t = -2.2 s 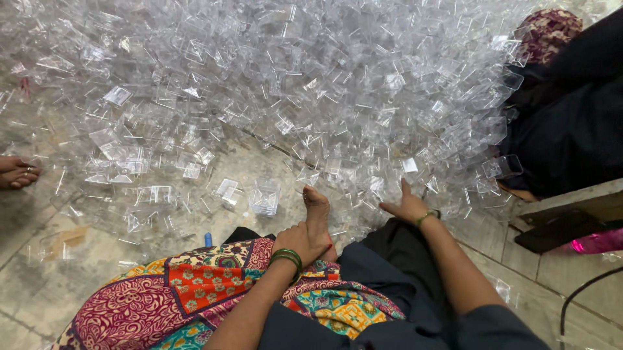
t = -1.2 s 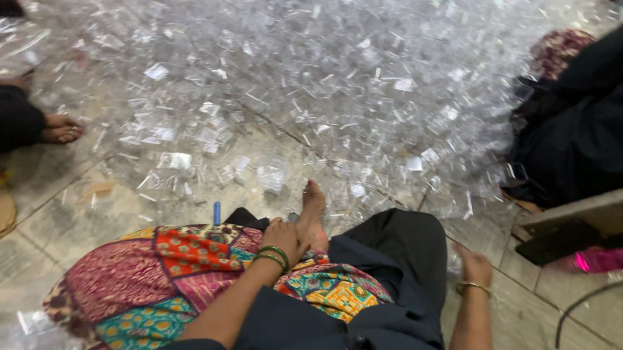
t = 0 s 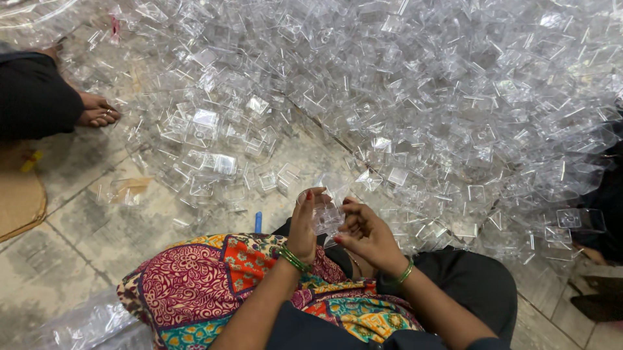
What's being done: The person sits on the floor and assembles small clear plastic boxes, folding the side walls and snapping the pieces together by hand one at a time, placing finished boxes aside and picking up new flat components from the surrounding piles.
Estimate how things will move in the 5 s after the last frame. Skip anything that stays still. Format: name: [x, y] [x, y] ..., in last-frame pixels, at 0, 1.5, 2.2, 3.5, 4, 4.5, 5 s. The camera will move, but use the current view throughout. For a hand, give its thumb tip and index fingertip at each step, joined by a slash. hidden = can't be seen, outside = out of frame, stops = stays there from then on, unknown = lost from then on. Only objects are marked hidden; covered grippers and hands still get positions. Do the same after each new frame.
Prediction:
clear plastic box: [328, 214] [312, 206] [336, 218] [339, 219] [337, 219] [337, 210] [400, 227]
left hand: [306, 195]/[322, 190] [280, 189]/[326, 185] [313, 201]/[346, 200] [330, 207]/[336, 206] [342, 211]/[328, 210] [349, 222]/[332, 195] [355, 247]/[339, 202]
right hand: [337, 239]/[339, 208] [361, 230]/[371, 215] [353, 231]/[350, 228] [369, 223]/[375, 217] [351, 232]/[351, 226] [378, 218]/[384, 215] [406, 240]/[422, 210]

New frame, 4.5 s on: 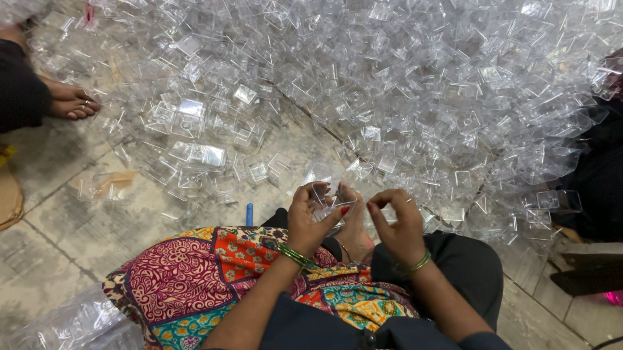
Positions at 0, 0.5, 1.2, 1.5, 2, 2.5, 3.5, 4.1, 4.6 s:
clear plastic box: [330, 198] [390, 214] outside outside outside hidden hidden hidden hidden
stack of clear plastic boxes: hidden hidden outside outside outside outside [514, 278] stops
clear plastic box: hidden hidden hidden hidden hidden [324, 210] [379, 255] [580, 301] [545, 279]
left hand: [342, 212]/[323, 186] [348, 236]/[331, 192] [287, 222]/[269, 193] [279, 219]/[255, 194] [284, 221]/[261, 192] [325, 240]/[309, 202] [363, 271]/[377, 244] [348, 268]/[351, 224] [342, 264]/[346, 229]
right hand: [370, 206]/[376, 203] [397, 227]/[412, 197] outside outside outside outside [364, 262]/[376, 223] [591, 282]/[614, 282] [515, 257]/[571, 264]

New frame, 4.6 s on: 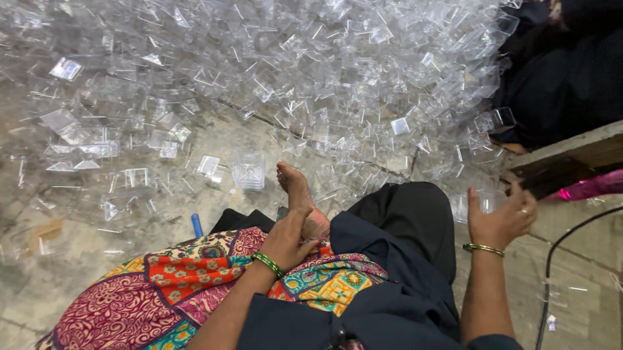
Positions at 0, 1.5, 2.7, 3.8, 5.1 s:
clear plastic box: hidden [315, 196] [330, 237] [320, 230] [327, 233]
left hand: [316, 243]/[310, 208] [294, 204]/[287, 189] [319, 259]/[327, 225] [330, 259]/[319, 228] [336, 259]/[326, 226]
right hand: [472, 187]/[519, 178] [326, 205]/[324, 184] [332, 186]/[325, 187] [326, 214]/[327, 209] [333, 208]/[342, 207]

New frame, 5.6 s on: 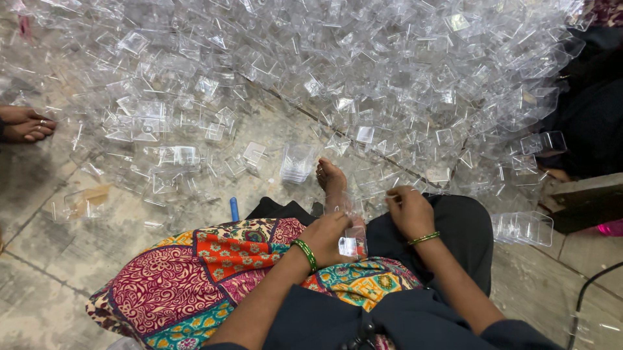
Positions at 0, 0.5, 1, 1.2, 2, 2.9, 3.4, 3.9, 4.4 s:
clear plastic box: [350, 236] [352, 235] [356, 235] [350, 231] [342, 200] [353, 199] [353, 162] [335, 151] [316, 148]
left hand: [356, 259]/[350, 226] [358, 261]/[354, 225] [361, 260]/[356, 222] [357, 250]/[348, 213] [335, 209]/[329, 190] [328, 204]/[328, 191] [293, 175]/[286, 168] [317, 180]/[280, 150] [322, 178]/[282, 142]
right hand: [387, 198]/[391, 193] [366, 214]/[369, 213] [353, 213]/[345, 179] [349, 212]/[343, 203] [367, 191]/[360, 187] [358, 224]/[359, 179] [351, 179]/[360, 133] [357, 152]/[332, 122] [310, 158]/[322, 116]

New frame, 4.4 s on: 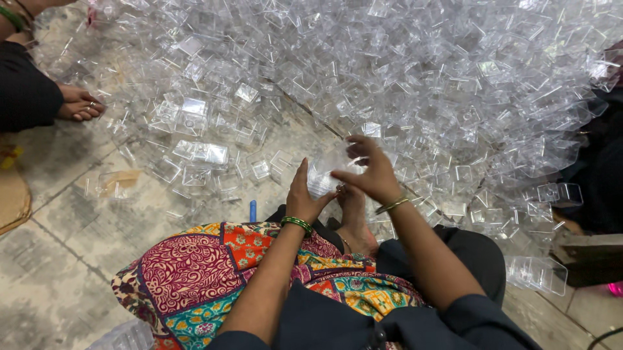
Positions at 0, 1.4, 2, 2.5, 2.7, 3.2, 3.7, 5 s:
clear plastic box: hidden [391, 211] [366, 228] [358, 233] [353, 225] [353, 222] [346, 237] [347, 226]
clear plastic box: hidden hidden hidden hidden [384, 190] [390, 189] [399, 196] [352, 209]
left hand: [337, 194]/[303, 154] [346, 215]/[338, 192] [348, 224]/[344, 207] [367, 251]/[357, 209] [363, 245]/[352, 208] [359, 242]/[355, 209] [339, 211]/[354, 225] [352, 231]/[344, 200]
right hand: [330, 173]/[347, 135] [404, 201]/[403, 196] [375, 219]/[371, 214] [366, 218]/[363, 209] [378, 197]/[390, 179] [382, 206]/[391, 175] [418, 182]/[384, 187] [370, 220]/[368, 210]

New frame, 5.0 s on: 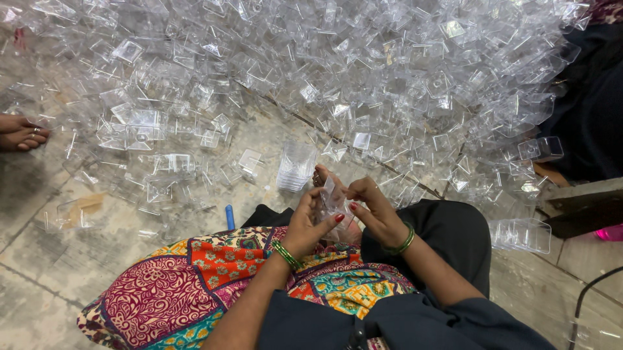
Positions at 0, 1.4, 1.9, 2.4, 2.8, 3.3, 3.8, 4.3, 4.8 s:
clear plastic box: [333, 216] [330, 216] [333, 225] [347, 242] [330, 233] [326, 230] [327, 226] [325, 221] [321, 220]
clear plastic box: hidden [402, 187] [387, 193] [359, 221] [363, 216] [362, 210] [376, 190] hidden hidden
left hand: [339, 220]/[327, 189] [332, 233]/[326, 187] [337, 242]/[337, 203] [350, 265]/[356, 221] [330, 244]/[338, 205] [322, 243]/[335, 203] [336, 232]/[331, 192] [331, 215]/[321, 177] [322, 205]/[321, 179]
right hand: [354, 207]/[351, 196] [406, 160]/[408, 156] [384, 201]/[366, 191] [357, 203]/[359, 198] [369, 186]/[351, 197] [365, 205]/[360, 200] [385, 179]/[390, 173] [379, 177]/[373, 160] [409, 163]/[413, 156]

